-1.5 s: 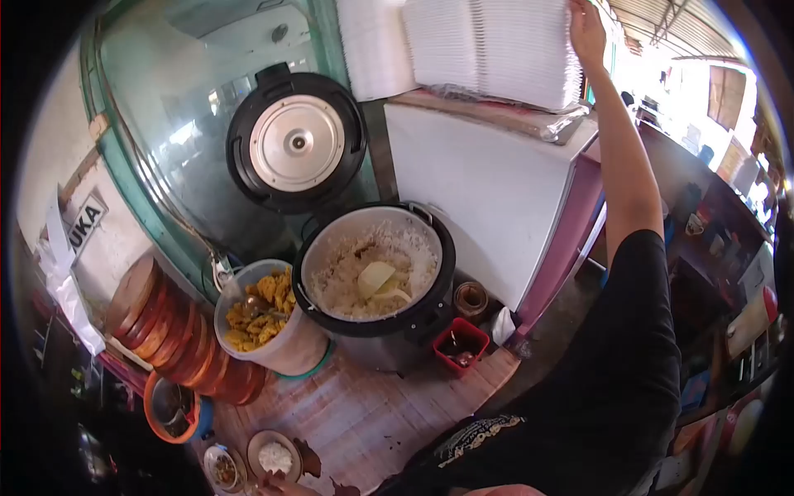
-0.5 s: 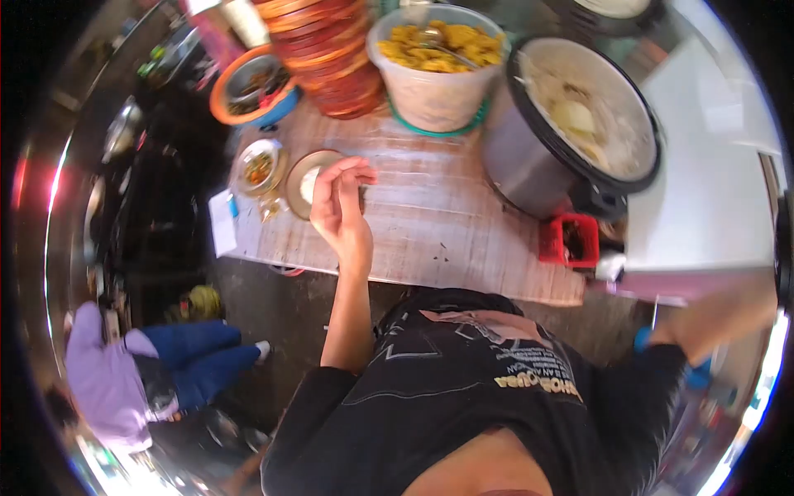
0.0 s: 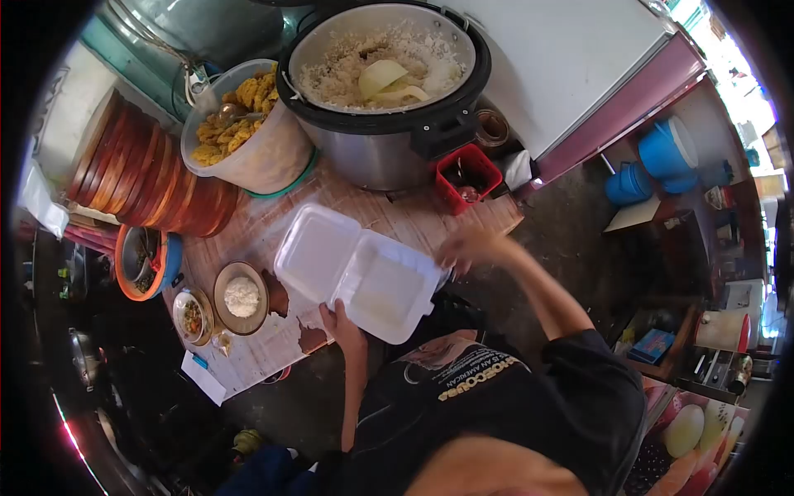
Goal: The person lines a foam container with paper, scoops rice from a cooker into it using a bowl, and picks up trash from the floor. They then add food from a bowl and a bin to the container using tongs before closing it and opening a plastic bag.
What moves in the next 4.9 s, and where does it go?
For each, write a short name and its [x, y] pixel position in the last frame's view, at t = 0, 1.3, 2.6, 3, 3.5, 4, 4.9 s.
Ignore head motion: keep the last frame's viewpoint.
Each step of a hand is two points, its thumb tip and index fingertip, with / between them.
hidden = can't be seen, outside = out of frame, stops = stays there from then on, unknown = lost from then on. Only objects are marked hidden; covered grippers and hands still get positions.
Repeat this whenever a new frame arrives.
white foam clamshell container: [355, 270] [333, 242] stops
brown paper liner: hidden [493, 125] [340, 257] [353, 258] stops
small yellow-green bowl: [381, 78] [381, 78] [381, 78] [381, 78] [381, 78] [379, 60] [248, 46]
white plastic rice paddle: [404, 94] [404, 94] [404, 94] [404, 94] [401, 88] [414, 64] [379, 83]
left hand: [333, 300]/[331, 294] [328, 301]/[313, 290] [324, 274]/[307, 268] [350, 275]/[339, 253] [315, 72]/[311, 58] [381, 70]/[366, 44] [202, 55]/[252, 32]
right hand: [452, 240]/[444, 237] [498, 105]/[504, 103] [371, 247]/[361, 246] [379, 249]/[371, 247] [405, 83]/[412, 74] [445, 47]/[445, 49] [381, 72]/[389, 72]

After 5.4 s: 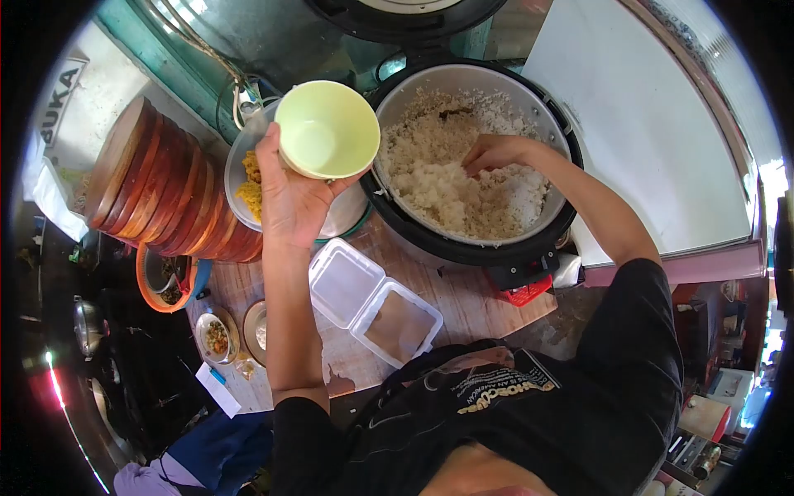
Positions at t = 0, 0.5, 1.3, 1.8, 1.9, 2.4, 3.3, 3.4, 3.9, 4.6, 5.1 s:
small yellow-green bowl: [326, 129] [452, 127] [348, 113] [340, 126] [340, 127] [444, 128] [466, 116] [468, 115] [447, 111] [457, 115] [446, 116]
white plastic rice paddle: [454, 177] [470, 102] [431, 129] [433, 178] [438, 170] [488, 83] [491, 103] [490, 104] [472, 115] [481, 103] [472, 113]
portion of white rice: hidden [455, 99] [349, 113] [342, 125] [342, 126] [447, 122] [472, 130] [472, 131] [468, 127] [462, 122] [452, 118]
left hand: [269, 124]/[320, 110] [414, 100]/[459, 100] [287, 98]/[347, 87] [279, 107]/[334, 95] [284, 105]/[336, 96] [420, 95]/[450, 98] [453, 87]/[486, 91] [453, 86]/[483, 90] [433, 85]/[458, 88] [452, 96]/[458, 96] [441, 97]/[456, 97]
right hand: [472, 173]/[479, 179] [537, 114]/[526, 94] [453, 118]/[452, 118] [443, 171]/[442, 171] [453, 165]/[452, 166] [548, 110]/[532, 86] [533, 131]/[532, 129] [534, 128]/[536, 129] [518, 141]/[516, 136] [520, 119]/[522, 122] [513, 135]/[510, 133]

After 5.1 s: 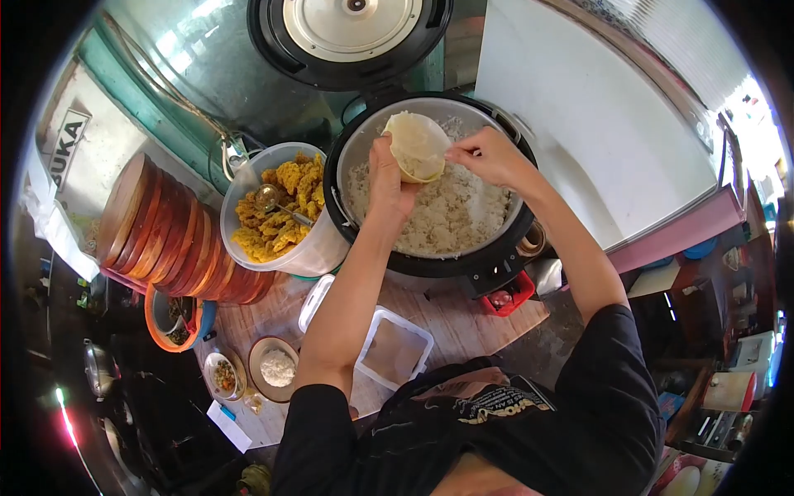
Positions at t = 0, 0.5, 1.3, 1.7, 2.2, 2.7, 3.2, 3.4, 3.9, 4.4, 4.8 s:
white foam clamshell container: [380, 336] [380, 336] [380, 336] [380, 336] [380, 336] [380, 336] [350, 339] [334, 336] [324, 335] stops
small yellow-green bowl: [413, 149] [402, 147] [361, 334] [401, 332] [443, 103] [441, 148] stops
white plastic rice paddle: [421, 141] [430, 117] [415, 238] [415, 238] hidden hidden hidden hidden hidden hidden hidden
small clear sauce bag: [252, 401] [252, 401] [252, 401] [252, 401] [252, 401] [252, 401] [249, 396] [246, 395] [259, 402] [384, 332] [384, 341]
portion of white rice: [413, 150] [402, 149] [356, 342] [362, 340] [370, 339] [377, 338] stops
left hand: [385, 133]/[402, 130] [367, 139]/[383, 133] [326, 364]/[342, 341] [410, 355]/[389, 339] [454, 251]/[403, 205] [375, 334]/[350, 319] [260, 401]/[253, 392] [254, 399]/[249, 392] [253, 410]/[248, 404] [372, 342]/[373, 335] [229, 355]/[230, 350]
right hand: [453, 154]/[452, 152] [461, 141]/[463, 138] [492, 231]/[486, 195] [513, 288]/[505, 259] [569, 303]/[563, 277] [449, 344]/[446, 333] [419, 339]/[422, 339] [406, 330]/[407, 330] [402, 331]/[406, 323] [414, 339]/[416, 329] [309, 340]/[300, 331]

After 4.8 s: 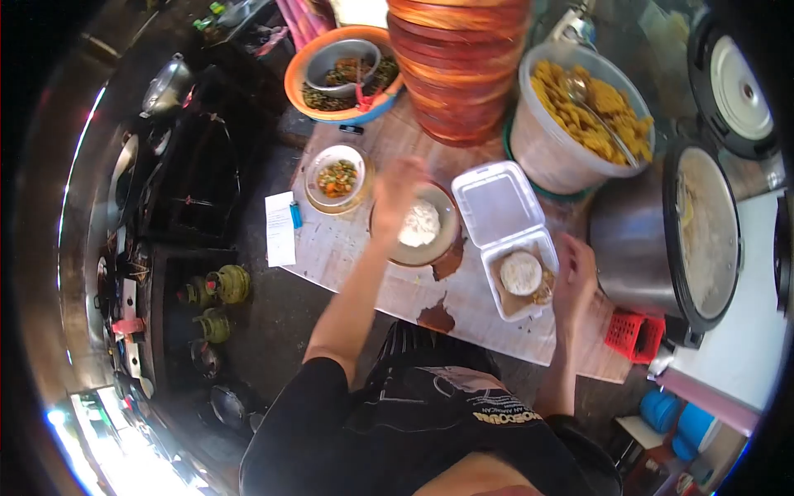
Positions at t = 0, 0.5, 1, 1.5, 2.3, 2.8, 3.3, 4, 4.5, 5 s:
gray metal bowl: [341, 66] [341, 67] [326, 68] [393, 172] [482, 241] [472, 233] [467, 229] [492, 240] [493, 246] [480, 235]
metal tongs with red handles: [361, 92] [359, 79] [347, 54] [398, 175] [499, 249] [579, 276] [559, 276] [519, 246] [506, 259] [552, 264]
left hand: [423, 172]/[424, 168] [330, 84]/[330, 86] [298, 99]/[301, 98] [351, 198]/[344, 202] [431, 254]/[423, 258] [431, 251]/[425, 256] [427, 249]/[422, 253] [448, 257]/[442, 258] [455, 259]/[446, 256] [440, 249]/[432, 252]
right hand: [564, 252]/[565, 235] [359, 94]/[374, 83] [362, 69]/[361, 35] [426, 183]/[417, 156] [528, 285]/[530, 263] [588, 315]/[599, 295] [568, 299]/[575, 285] [534, 282]/[542, 254] [533, 277]/[533, 269] [571, 296]/[575, 278]

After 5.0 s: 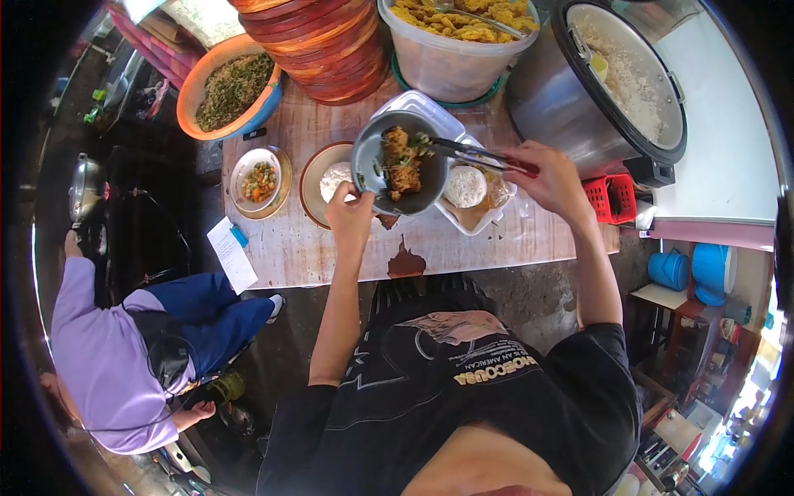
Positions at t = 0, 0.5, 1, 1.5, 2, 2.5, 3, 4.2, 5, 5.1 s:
gray metal bowl: [401, 162] [389, 161] [387, 161] [396, 157] [370, 162] [295, 206] [249, 250] [288, 221] [369, 201] [377, 196]
metal tongs with red handles: [479, 154] [491, 165] [501, 157] [452, 162] [505, 168] [347, 64] [260, 96] [441, 93] [496, 154] [498, 155]
left hand: [368, 192]/[363, 198] [359, 193]/[356, 198] [359, 192]/[355, 197] [365, 189]/[361, 194] [344, 198]/[340, 203] [279, 256]/[279, 256] [247, 299]/[246, 299] [273, 271]/[269, 276] [339, 244]/[334, 247] [345, 237]/[340, 240]
right hand: [511, 174]/[507, 155] [515, 176]/[513, 171] [523, 171]/[526, 159] [480, 178]/[475, 158] [526, 184]/[528, 168] [327, 77]/[325, 60] [244, 96]/[245, 91] [452, 110]/[450, 88] [522, 159]/[517, 153] [522, 162]/[519, 155]

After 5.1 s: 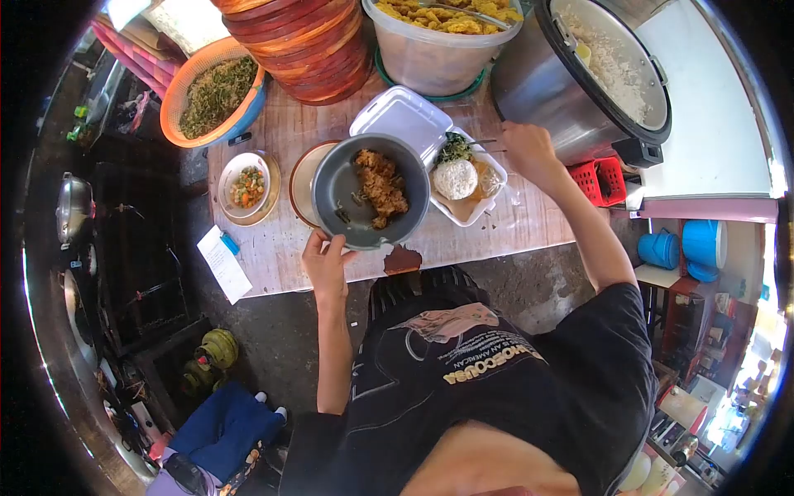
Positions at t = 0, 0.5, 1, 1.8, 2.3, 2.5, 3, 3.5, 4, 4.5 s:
gray metal bowl: [371, 191] [409, 166] [415, 171] [373, 171] [322, 178] [277, 185] [155, 135] [197, 86] [222, 89] [222, 89]
metal tongs with red handles: [486, 145] [470, 163] [463, 171] [485, 163] [485, 161] [491, 156] [243, 89] [238, 95] hidden hidden
left hand: [342, 235]/[337, 238] [379, 201]/[375, 204] [381, 204]/[377, 208] [345, 210]/[342, 216] [297, 227]/[292, 231] [262, 237]/[258, 243] [151, 173]/[152, 178] [183, 105]/[189, 102] [247, 154]/[248, 146] [551, 315]/[549, 303]
right hand: [513, 149]/[509, 143] [505, 178]/[501, 156] [494, 184]/[488, 165] [511, 181]/[512, 167] [511, 180]/[512, 163] [517, 174]/[518, 157] [246, 110]/[258, 91] [403, 241]/[401, 218] [550, 329]/[548, 322] [585, 310]/[583, 307]

